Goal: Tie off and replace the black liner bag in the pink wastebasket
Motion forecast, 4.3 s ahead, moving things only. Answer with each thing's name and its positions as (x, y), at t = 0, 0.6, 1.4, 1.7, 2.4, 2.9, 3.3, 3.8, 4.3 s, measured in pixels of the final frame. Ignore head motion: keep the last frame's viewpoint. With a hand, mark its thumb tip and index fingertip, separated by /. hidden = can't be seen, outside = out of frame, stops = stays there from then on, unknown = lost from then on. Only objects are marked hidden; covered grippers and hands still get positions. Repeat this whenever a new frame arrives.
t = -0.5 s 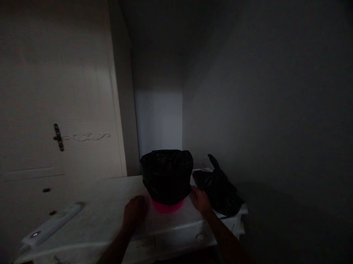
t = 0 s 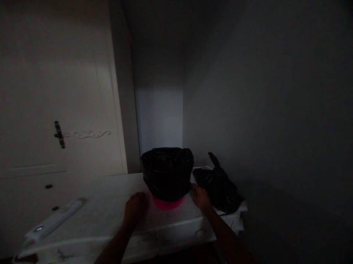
left hand: (144, 200)/(145, 200) (144, 199)/(144, 199) (144, 199)/(144, 200) (144, 200)/(144, 200) (144, 199)/(144, 199) (144, 199)/(144, 199) (143, 200)/(144, 196) (144, 198)/(144, 190) (143, 198)/(144, 200)

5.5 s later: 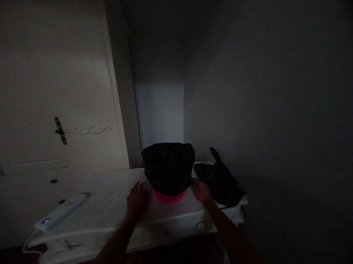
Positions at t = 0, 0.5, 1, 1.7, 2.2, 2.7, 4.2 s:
left hand: (144, 190)/(143, 184) (143, 192)/(141, 183) (144, 194)/(144, 193) (144, 193)/(144, 193) (144, 193)/(144, 193) (146, 190)/(143, 183) (146, 191)/(146, 195)

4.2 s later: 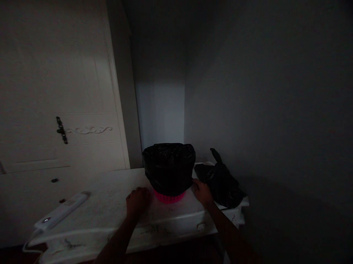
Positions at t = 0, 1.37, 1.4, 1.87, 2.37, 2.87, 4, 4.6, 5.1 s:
black plastic liner bag: (169, 169) (168, 166) (167, 166) (167, 162) (166, 149) (137, 127) (120, 191) (103, 188) (103, 188)
black plastic bag with handles: (222, 184) (222, 184) (222, 184) (222, 184) (222, 184) (222, 184) (225, 168) (179, 140) (170, 159)
left hand: (147, 191)/(147, 195) (140, 158)/(142, 160) (140, 157)/(141, 158) (142, 155)/(140, 160) (153, 156)/(156, 156) (105, 148)/(108, 140) (106, 177)/(111, 172) (166, 163)/(164, 170) (163, 151)/(161, 152)
right hand: (196, 185)/(191, 181) (195, 153)/(193, 156) (194, 153)/(193, 156) (186, 135)/(184, 136) (169, 113)/(169, 115) (159, 79)/(163, 84) (225, 151)/(223, 154) (188, 120)/(186, 123) (167, 150)/(167, 149)

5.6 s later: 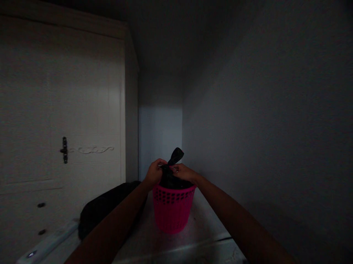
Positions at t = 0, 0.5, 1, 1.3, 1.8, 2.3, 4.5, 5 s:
black plastic bag with handles: (174, 179) (171, 180) (172, 176) (170, 179) (171, 175) (171, 177) (171, 187) (171, 190)
left hand: (163, 170)/(167, 164) (156, 173)/(163, 167) (157, 170)/(160, 168) (161, 165)/(164, 166) (162, 158)/(158, 155) (143, 163)/(144, 160) unknown
right hand: (173, 176)/(169, 173) (174, 168)/(173, 170) (185, 163)/(183, 164) (173, 176)/(171, 171) (187, 156)/(186, 159) (204, 156)/(200, 162) (192, 178)/(190, 183) unknown

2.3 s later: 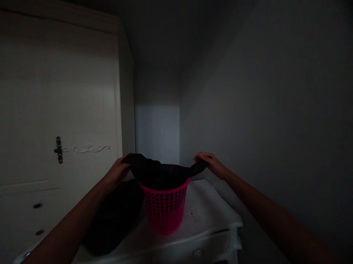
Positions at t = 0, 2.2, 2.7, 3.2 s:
black plastic bag with handles: (164, 175) (167, 185) (168, 188) (169, 191)
right hand: (199, 154)/(195, 159) (188, 176)/(187, 180) unknown

